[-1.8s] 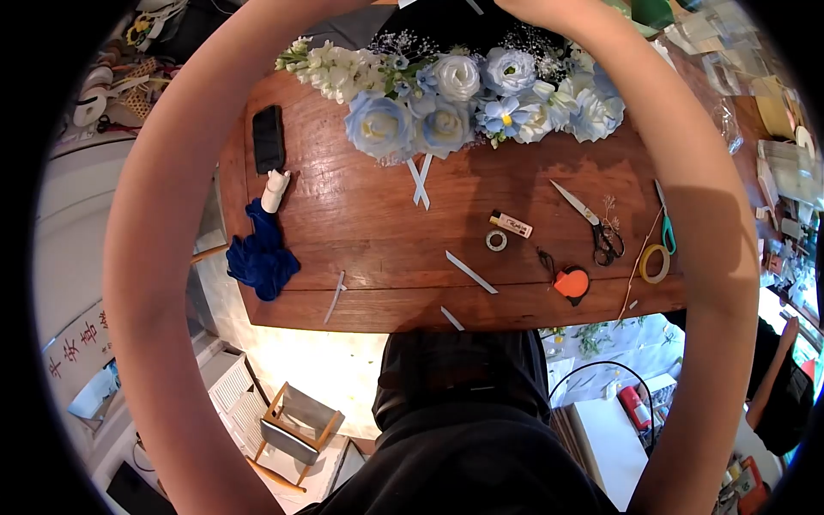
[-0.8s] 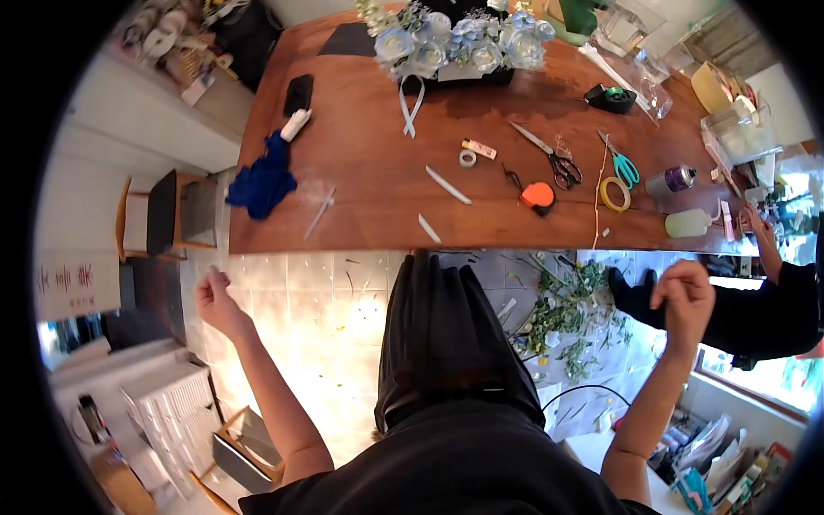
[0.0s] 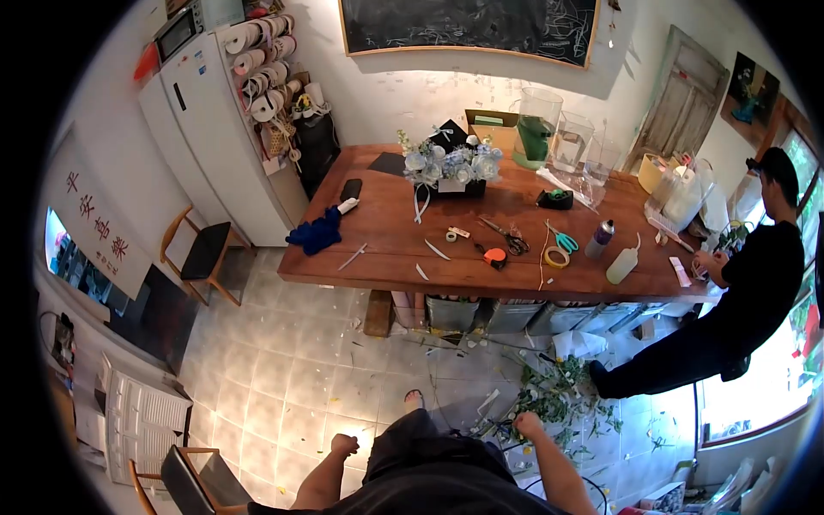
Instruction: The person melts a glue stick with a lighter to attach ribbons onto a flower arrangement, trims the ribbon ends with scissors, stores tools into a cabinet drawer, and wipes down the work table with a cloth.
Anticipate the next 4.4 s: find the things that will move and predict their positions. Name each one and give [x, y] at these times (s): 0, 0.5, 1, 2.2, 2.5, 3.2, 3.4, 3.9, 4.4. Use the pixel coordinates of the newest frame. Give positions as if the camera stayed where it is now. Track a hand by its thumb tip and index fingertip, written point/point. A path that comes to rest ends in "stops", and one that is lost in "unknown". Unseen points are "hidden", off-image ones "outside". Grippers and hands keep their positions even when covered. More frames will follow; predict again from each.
left hand: [355, 440]/[357, 447] [368, 435]/[366, 437] [363, 374]/[363, 380] [393, 269]/[395, 274] [395, 270]/[397, 276] [391, 170]/[386, 167] [401, 145]/[387, 144] [410, 136]/[399, 134] [403, 135]/[399, 140]
right hand: [514, 424]/[513, 425] [510, 461]/[508, 461] [490, 405]/[496, 410] [469, 161]/[472, 159] [469, 163]/[472, 162] [500, 179]/[497, 168] [519, 207]/[516, 198] [539, 223]/[537, 217] [531, 223]/[528, 219]

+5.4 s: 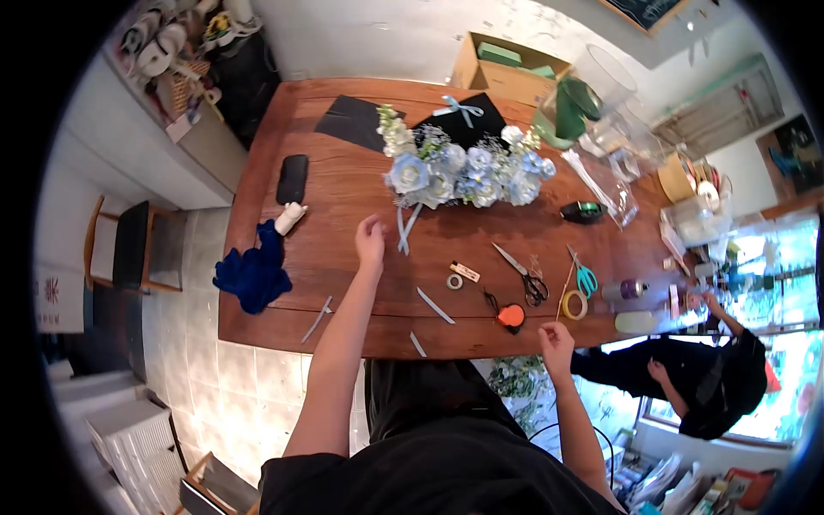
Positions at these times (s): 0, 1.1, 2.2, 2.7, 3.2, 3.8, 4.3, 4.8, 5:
orange tape measure: [511, 315] [511, 315] [511, 315] [511, 315] [511, 315] [511, 315] [493, 307] [451, 290] [474, 302]
lighter: [465, 272] [465, 272] [465, 272] [465, 272] [457, 268] [450, 339] [387, 370] [341, 423] [340, 413]
translucent glue stick: [317, 319] [317, 319] [317, 319] [319, 330] [372, 322] [444, 309] [367, 347] [314, 409] [316, 394]
left hand: [380, 223]/[381, 218] [447, 368]/[439, 344] [293, 365]/[282, 355] [308, 341]/[307, 336] [284, 398]/[287, 393] [458, 320]/[461, 327] [386, 351]/[392, 352] [340, 409]/[334, 399] [337, 397]/[340, 390]
right hand: [542, 330]/[543, 329] [497, 454]/[497, 448] [314, 274]/[307, 264] [335, 325]/[337, 322] [470, 276]/[468, 262] [493, 338]/[496, 316] [501, 299]/[494, 283] [457, 292]/[460, 277] [478, 306]/[479, 292]

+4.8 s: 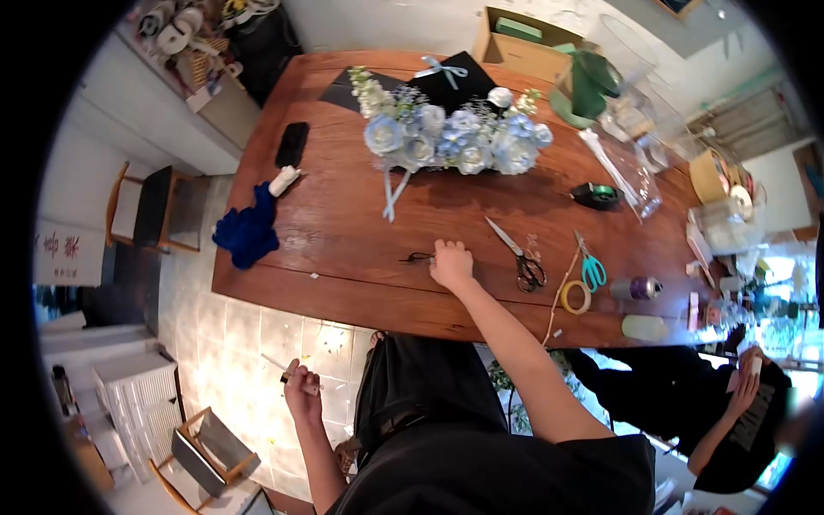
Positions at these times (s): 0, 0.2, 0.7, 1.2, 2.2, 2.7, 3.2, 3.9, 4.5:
orange tape measure: [434, 263] [456, 278] [542, 254] [573, 263] hidden hidden [97, 388] [102, 400] [106, 427]
lighter: [300, 384] [301, 373] [327, 341] [345, 333] [181, 420] [148, 436] [179, 477] [127, 449] hidden
translucent glue stick: [276, 364] [279, 350] [312, 311] [336, 302] hidden hidden hidden hidden hidden
thin plant stem: [559, 291] [559, 291] [559, 291] [555, 313] hidden hidden hidden hidden hidden
left hand: [297, 368]/[296, 358] [296, 355]/[301, 350] [330, 324]/[336, 321] [354, 314]/[357, 312] unknown
right hand: [437, 265]/[442, 250] [457, 282]/[461, 267] [542, 255]/[546, 253] [573, 265]/[576, 266] unknown

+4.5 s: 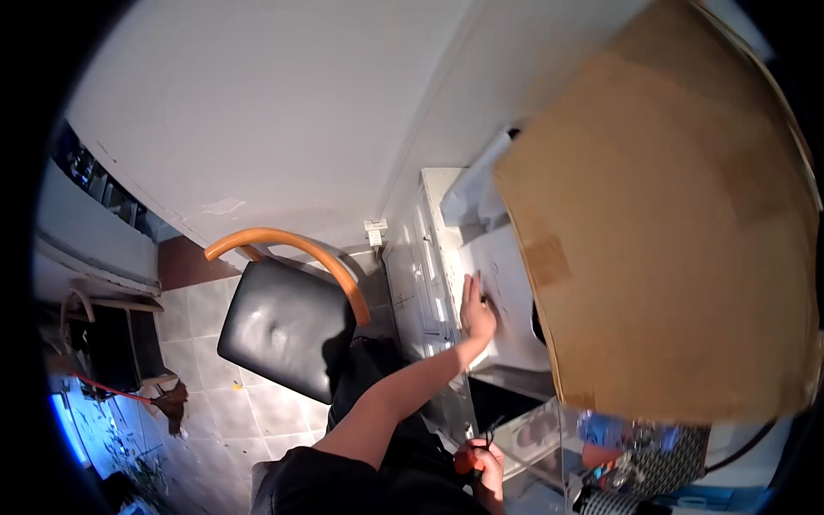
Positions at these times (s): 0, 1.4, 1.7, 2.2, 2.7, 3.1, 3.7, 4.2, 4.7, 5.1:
orange tape measure: [469, 458] [448, 246] [451, 224] [479, 223] [474, 224] [474, 224] hidden hidden hidden hidden
lighter: hidden [432, 167] [434, 198] [450, 202] [466, 206] [464, 210] hidden hidden hidden hidden
left hand: [485, 301]/[478, 273] [447, 172]/[436, 152] [435, 206]/[438, 197] [455, 207]/[462, 193] [450, 210]/[461, 203] [413, 217]/[427, 204] [386, 509]/[385, 507] outside outside unknown
right hand: [476, 451]/[470, 443] [462, 224]/[462, 219] [450, 211]/[474, 209] [450, 223]/[475, 203] [429, 306]/[433, 284] [436, 381]/[429, 370] outside [225, 499]/[226, 497] [194, 506]/[196, 507] unknown

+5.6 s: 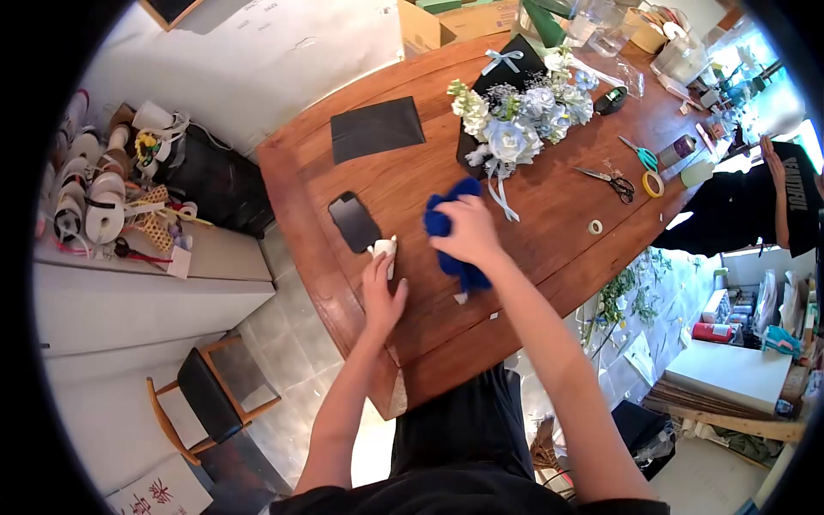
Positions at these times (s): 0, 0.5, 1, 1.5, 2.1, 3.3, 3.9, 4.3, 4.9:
dark blue cloth: [457, 236] [602, 396] [550, 367] [497, 291] [529, 264] stops
black paper sheet: [377, 129] [377, 129] [378, 135] [342, 255] [463, 261] [465, 226] stops
black tape dispenser: [610, 100] [610, 100] [610, 100] [610, 100] [610, 100] [610, 100] [610, 100] [611, 115] [626, 226]
small baby's breath sprig: hidden hidden [612, 168] [612, 168] [612, 168] [655, 178] [688, 130] stops
left hand: [406, 284]/[396, 259] [407, 229]/[399, 202] [383, 148]/[376, 147] [356, 286]/[351, 279] [470, 289]/[446, 277] [670, 168]/[667, 162] [616, 109]/[599, 88] [619, 123]/[607, 115] [649, 248]/[621, 246]
right hand: [441, 245]/[444, 219] [590, 413]/[599, 400] [578, 398]/[586, 376] [518, 317]/[528, 287] [634, 205]/[636, 199] [674, 173]/[671, 167] [709, 120]/[708, 103] [689, 163]/[684, 153] [605, 173]/[597, 158]

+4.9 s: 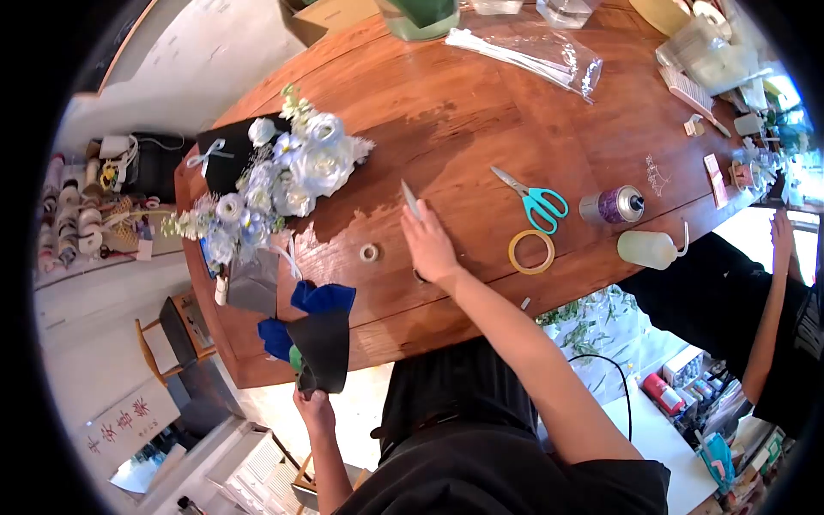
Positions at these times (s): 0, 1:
dark blue cloth: [306, 315] [353, 328]
black-handled scissors: [420, 232] [387, 225]
black tape dispenser: [319, 351] [283, 377]
left hand: [320, 391]/[312, 367] [290, 409]/[282, 395]
right hand: [412, 238]/[405, 215] [380, 348]/[376, 330]

